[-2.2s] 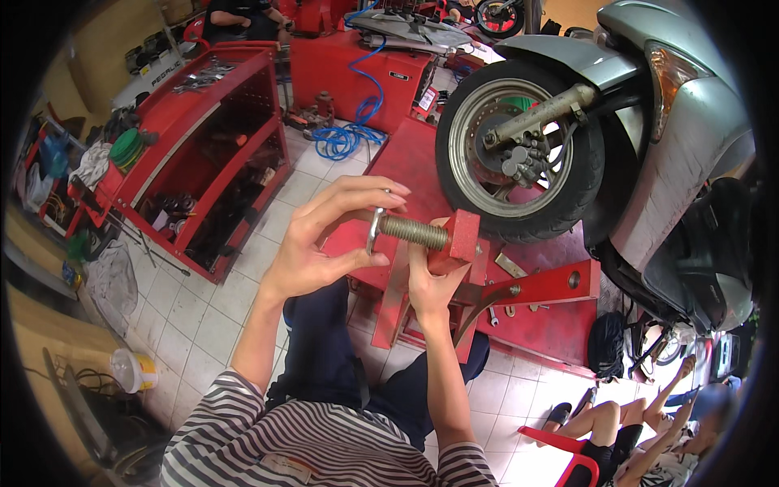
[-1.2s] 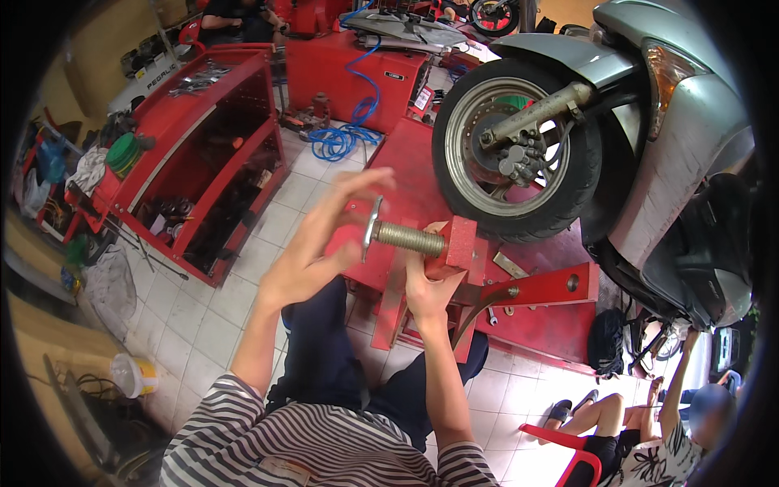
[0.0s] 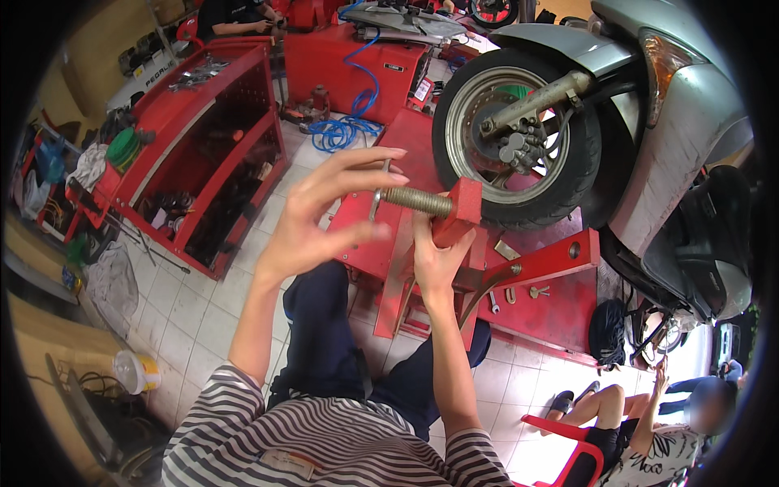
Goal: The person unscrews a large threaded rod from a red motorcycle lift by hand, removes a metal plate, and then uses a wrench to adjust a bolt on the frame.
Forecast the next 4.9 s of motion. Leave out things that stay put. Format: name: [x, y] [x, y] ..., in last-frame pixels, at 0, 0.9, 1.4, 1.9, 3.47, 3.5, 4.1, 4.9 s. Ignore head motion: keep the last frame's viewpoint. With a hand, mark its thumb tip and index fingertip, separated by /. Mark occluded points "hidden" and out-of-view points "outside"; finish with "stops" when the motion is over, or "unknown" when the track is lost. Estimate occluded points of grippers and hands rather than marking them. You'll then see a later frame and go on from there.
large threaded rod with flat head: [413, 200] [415, 205] [411, 202] [406, 204] [412, 197] [413, 200] [400, 208] [395, 236]
left hand: [386, 224]/[392, 161] [378, 230]/[385, 176] [389, 241]/[394, 165] [399, 235]/[397, 159] [368, 163]/[386, 152] [363, 157]/[382, 153] [379, 242]/[387, 176] [375, 280]/[376, 188]
right hand: [416, 212]/[427, 202] [416, 216]/[430, 206] [419, 214]/[427, 209] [420, 212]/[426, 209] [417, 210]/[426, 199] [418, 211]/[427, 201] [415, 217]/[426, 212] [403, 244]/[423, 242]

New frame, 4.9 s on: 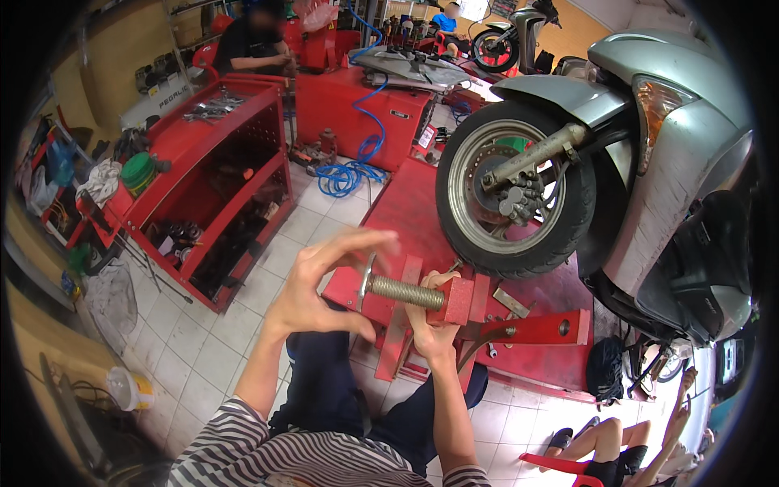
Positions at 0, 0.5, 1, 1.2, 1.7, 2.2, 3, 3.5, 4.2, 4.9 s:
large threaded rod with flat head: [403, 291] [403, 283] [407, 272] [406, 275] [403, 280] [399, 277] [399, 276] [401, 274] [401, 280] [395, 277]
left hand: [384, 329]/[387, 248] [381, 307]/[393, 260] [378, 295]/[385, 240] [391, 294]/[392, 233] [397, 306]/[397, 245] [404, 297]/[399, 254] [393, 298]/[395, 241] [381, 287]/[376, 233] [380, 316]/[383, 247] [373, 316]/[373, 242]
right hand: [407, 295]/[425, 294] [412, 288]/[426, 282] [416, 280]/[428, 276] [414, 280]/[426, 277] [412, 286]/[426, 280] [409, 286]/[425, 277] [399, 290]/[439, 248] [400, 289]/[438, 248] [411, 284]/[419, 283] [408, 282]/[417, 279]

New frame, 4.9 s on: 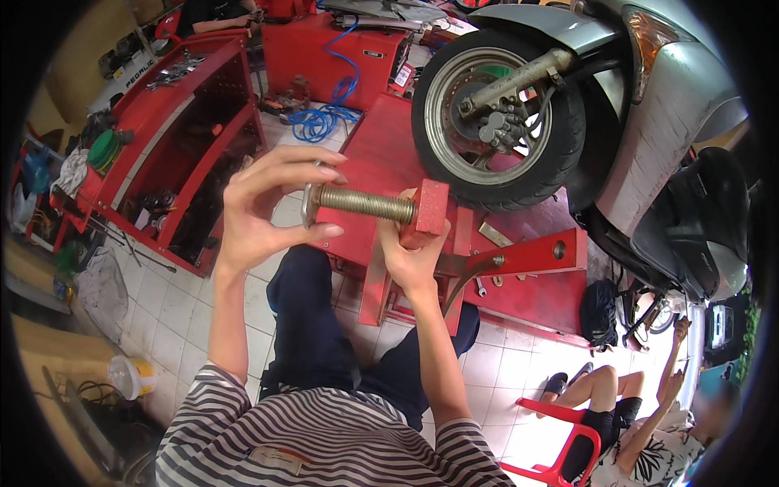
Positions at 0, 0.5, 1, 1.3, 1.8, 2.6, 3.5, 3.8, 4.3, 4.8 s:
large threaded rod with flat head: [359, 202] [370, 203] [366, 195] [368, 193] [364, 200] [297, 183] [342, 205] [351, 219] [352, 219] [417, 254]
left hand: [337, 250]/[331, 164] [329, 196]/[337, 177] [319, 188]/[338, 164] [332, 214]/[329, 158] [345, 213]/[342, 172] [275, 171]/[296, 179] [358, 216]/[349, 215] [357, 224]/[347, 220] [362, 231]/[357, 221] [411, 266]/[401, 230]
right hand: [383, 214]/[392, 210] [382, 218]/[400, 204] [375, 223]/[410, 176] [377, 221]/[406, 181] [379, 220]/[402, 194] [380, 207]/[402, 187] [397, 179]/[410, 179] [400, 173]/[413, 177] [406, 198]/[467, 186] [417, 255]/[432, 240]

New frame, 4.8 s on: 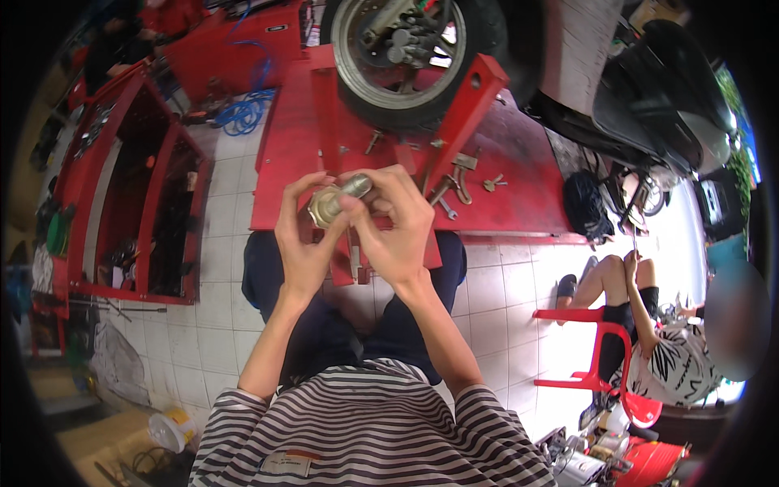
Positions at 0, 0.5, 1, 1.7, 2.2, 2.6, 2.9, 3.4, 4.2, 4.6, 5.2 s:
large threaded rod with flat head: [341, 196] [491, 221] [524, 234] [493, 207] stops
red metal two-armed stand frame: [383, 183] [383, 183] [383, 183] [383, 183] [385, 192] [380, 193] [352, 187] [348, 187] [349, 187] [344, 188] [342, 187]
brass-coloured bolt with metal plate: [439, 191] [439, 191] [439, 191] [439, 191] [439, 191] [439, 191] [439, 191] [439, 191] [458, 185] stops
left hand: [349, 212]/[325, 178] [447, 249]/[443, 200] [489, 246]/[484, 229] [449, 265]/[451, 245] [375, 164]/[331, 130] [353, 135]/[334, 141] [314, 125]/[301, 128] [301, 132]/[293, 129] [304, 134]/[293, 130] [308, 136]/[290, 129] [436, 215]/[445, 202]
right hand: [346, 198]/[355, 176] [508, 225]/[510, 208] [528, 243]/[535, 234] [495, 210]/[498, 200] [496, 209]/[513, 200] [455, 211]/[466, 198] [447, 214]/[460, 196] [433, 199]/[444, 186] [467, 176]/[462, 175] [455, 174]/[460, 167] [454, 218]/[464, 211]

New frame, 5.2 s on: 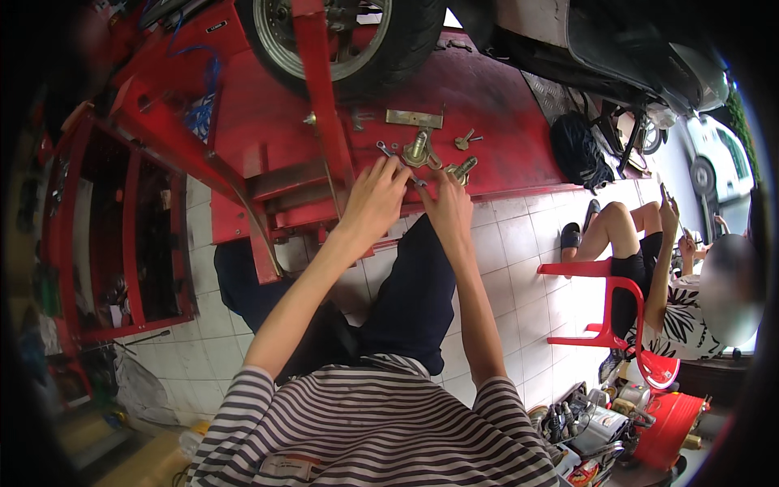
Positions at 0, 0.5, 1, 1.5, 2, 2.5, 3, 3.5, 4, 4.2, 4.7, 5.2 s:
red metal two-armed stand frame: [288, 183] [288, 183] [288, 183] [288, 183] [288, 183] [288, 183] [312, 177] [306, 176] [310, 182] [295, 182] [306, 186] [295, 180]
silver combination wrench: [407, 172] [413, 178] [433, 201] [378, 217] [299, 196] [278, 177] [270, 148] [278, 97] [299, 148] [303, 161] [306, 136] [297, 91]
left hand: [398, 190]/[405, 173] [397, 167]/[410, 156] [411, 198]/[426, 189] [387, 246]/[400, 230] [314, 223]/[320, 211] [290, 187]/[287, 176] [277, 150]/[282, 142] [276, 93]/[282, 94] [296, 157]/[309, 141] [310, 181]/[318, 166] [301, 133]/[311, 125] [285, 55]/[301, 69]
right hand: [422, 187]/[434, 178] [418, 188]/[429, 179] [444, 203]/[449, 206] [412, 258]/[423, 260] [355, 254]/[346, 252] [332, 54]/[330, 35] [317, 58]/[309, 48] [317, 56]/[309, 47] [322, 58]/[312, 45] [323, 57]/[313, 47] [327, 56]/[316, 47] [323, 60]/[320, 48]

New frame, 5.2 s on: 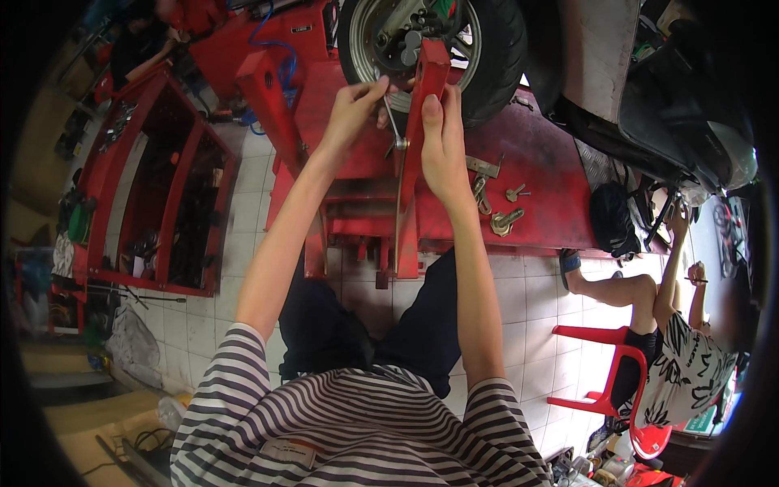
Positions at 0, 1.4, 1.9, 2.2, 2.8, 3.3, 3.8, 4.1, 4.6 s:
silver combination wrench: [391, 116] [391, 192] [386, 110] [383, 135] [346, 178] [389, 187] [394, 190] [395, 191] [392, 102]
left hand: [388, 81]/[396, 96] [396, 208]/[398, 205] [391, 101]/[391, 103] [372, 116]/[379, 123] [347, 181]/[346, 179] [392, 200]/[392, 196] [401, 213]/[399, 210] [400, 211]/[401, 208] [392, 83]/[393, 91]

